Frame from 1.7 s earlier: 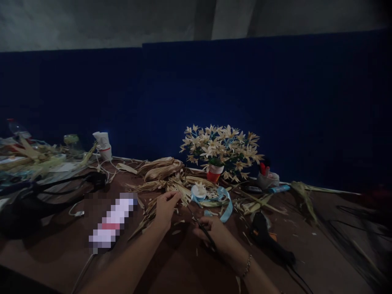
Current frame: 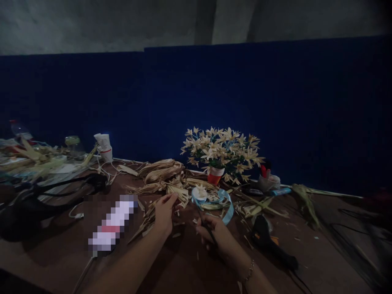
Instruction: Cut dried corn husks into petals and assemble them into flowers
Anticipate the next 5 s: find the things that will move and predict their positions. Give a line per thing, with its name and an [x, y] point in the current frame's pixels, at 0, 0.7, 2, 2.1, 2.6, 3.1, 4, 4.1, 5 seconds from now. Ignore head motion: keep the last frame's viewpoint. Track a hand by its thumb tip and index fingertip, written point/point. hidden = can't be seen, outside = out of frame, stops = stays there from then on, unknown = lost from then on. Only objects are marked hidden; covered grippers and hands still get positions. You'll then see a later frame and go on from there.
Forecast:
black-handled scissors: [204, 224] [211, 214] [205, 229] [205, 230] [204, 230] [205, 231] [206, 232] [208, 226] [215, 212]
dried corn husk strip: [182, 196] [197, 210] [186, 204] [187, 204] [188, 205] [189, 205] [188, 204] [184, 201] [201, 215]
left hand: [178, 194]/[178, 195] [195, 208]/[194, 210] [185, 199]/[185, 201] [186, 200]/[185, 203] [188, 201]/[186, 204] [188, 202]/[187, 207] [187, 201]/[185, 206] [184, 198]/[183, 201] [199, 214]/[198, 211]
right hand: [196, 226]/[198, 226] [200, 214]/[205, 208] [199, 234]/[199, 239] [199, 235]/[199, 239] [198, 235]/[199, 239] [199, 237]/[201, 240] [200, 239]/[201, 240] [200, 231]/[201, 232] [205, 214]/[208, 206]

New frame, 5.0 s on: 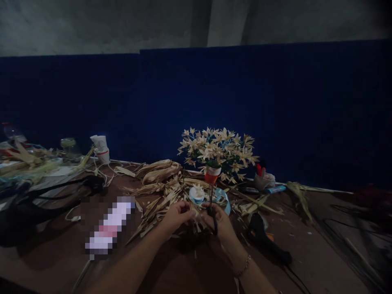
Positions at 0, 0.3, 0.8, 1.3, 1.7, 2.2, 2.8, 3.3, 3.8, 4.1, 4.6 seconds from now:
black-handled scissors: [211, 211] [213, 211] [201, 223] [195, 221] [193, 221] [202, 214] [207, 214] [208, 221] [202, 224] [203, 225] [213, 214]
dried corn husk strip: [198, 214] [199, 216] [179, 191] [186, 203] [186, 205] [191, 208] [195, 211] [196, 209] [191, 214] [193, 210] [197, 217]
left hand: [196, 213]/[195, 210] [197, 214]/[194, 213] [174, 192]/[175, 194] [184, 201]/[185, 204] [185, 201]/[184, 204] [191, 205]/[190, 206] [196, 212]/[195, 212] [195, 209]/[192, 214] [193, 210]/[194, 206] [193, 208]/[192, 204] [196, 216]/[196, 211]
right hand: [201, 213]/[205, 206] [202, 212]/[205, 204] [191, 224]/[190, 223] [186, 223]/[186, 223] [184, 222]/[187, 226] [200, 209]/[195, 210] [198, 214]/[201, 207] [200, 213]/[204, 207] [202, 218]/[197, 209] [199, 218]/[197, 208] [202, 213]/[205, 206]

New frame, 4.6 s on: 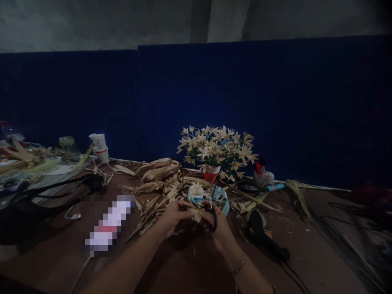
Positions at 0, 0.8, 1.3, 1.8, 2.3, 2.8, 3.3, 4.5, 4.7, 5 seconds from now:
black-handled scissors: [212, 212] [212, 210] [195, 223] [195, 222] [195, 222] [196, 223] [198, 224] [198, 226] [199, 231] [200, 231]
dried corn husk strip: [196, 215] [194, 210] [181, 199] [182, 200] [183, 200] [182, 201] [183, 201] [180, 204] stops
left hand: [195, 214]/[195, 209] [190, 202]/[191, 208] [178, 193]/[178, 199] [179, 194]/[180, 201] [180, 194]/[180, 201] [180, 194]/[180, 201] [180, 194]/[181, 200] [179, 195]/[177, 204] stops
right hand: [201, 211]/[204, 204] [200, 209]/[204, 204] [187, 225]/[187, 227] [186, 223]/[187, 227] [186, 222]/[189, 227] [188, 223]/[189, 228] [189, 224]/[191, 230] [191, 234]/[194, 235] stops

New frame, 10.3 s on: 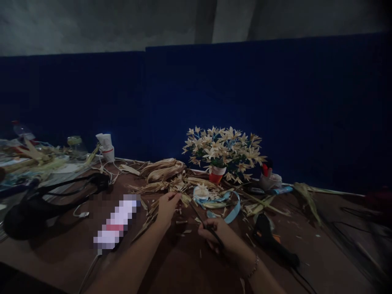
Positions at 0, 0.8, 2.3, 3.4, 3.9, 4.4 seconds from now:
black-handled scissors: [206, 226] [206, 228] [222, 227] hidden hidden hidden
small corn husk petal: hidden hidden [199, 220] [195, 211] stops
left hand: [182, 194]/[183, 197] [188, 199]/[187, 205] [178, 202]/[182, 204] [190, 209]/[194, 211] [194, 213]/[196, 214] [194, 215]/[196, 215]
right hand: [198, 231]/[200, 233] [199, 233]/[202, 236] [220, 241]/[222, 229] [202, 213]/[202, 219] [201, 213]/[202, 221] [203, 216]/[199, 214]

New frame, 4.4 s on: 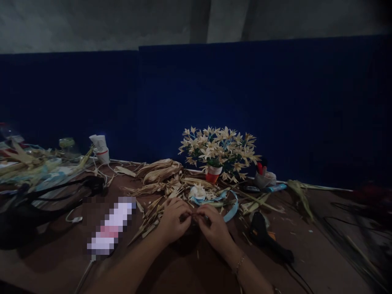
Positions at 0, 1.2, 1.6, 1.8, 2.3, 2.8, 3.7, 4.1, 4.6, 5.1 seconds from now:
left hand: [190, 216]/[192, 216] [188, 214]/[190, 217] [192, 215]/[190, 220] [184, 209]/[184, 213] [191, 216]/[190, 219] [187, 214]/[186, 216] [192, 220]/[195, 220] [188, 220]/[191, 220] [191, 216]/[191, 220] [192, 216]/[191, 219]
right hand: [200, 217]/[196, 215] [203, 213]/[200, 206] [196, 215]/[196, 220] [202, 212]/[200, 216] [197, 215]/[197, 218] [196, 229]/[194, 229] [198, 219]/[197, 222] [199, 219]/[197, 220] [198, 216]/[198, 220] [197, 215]/[196, 219]

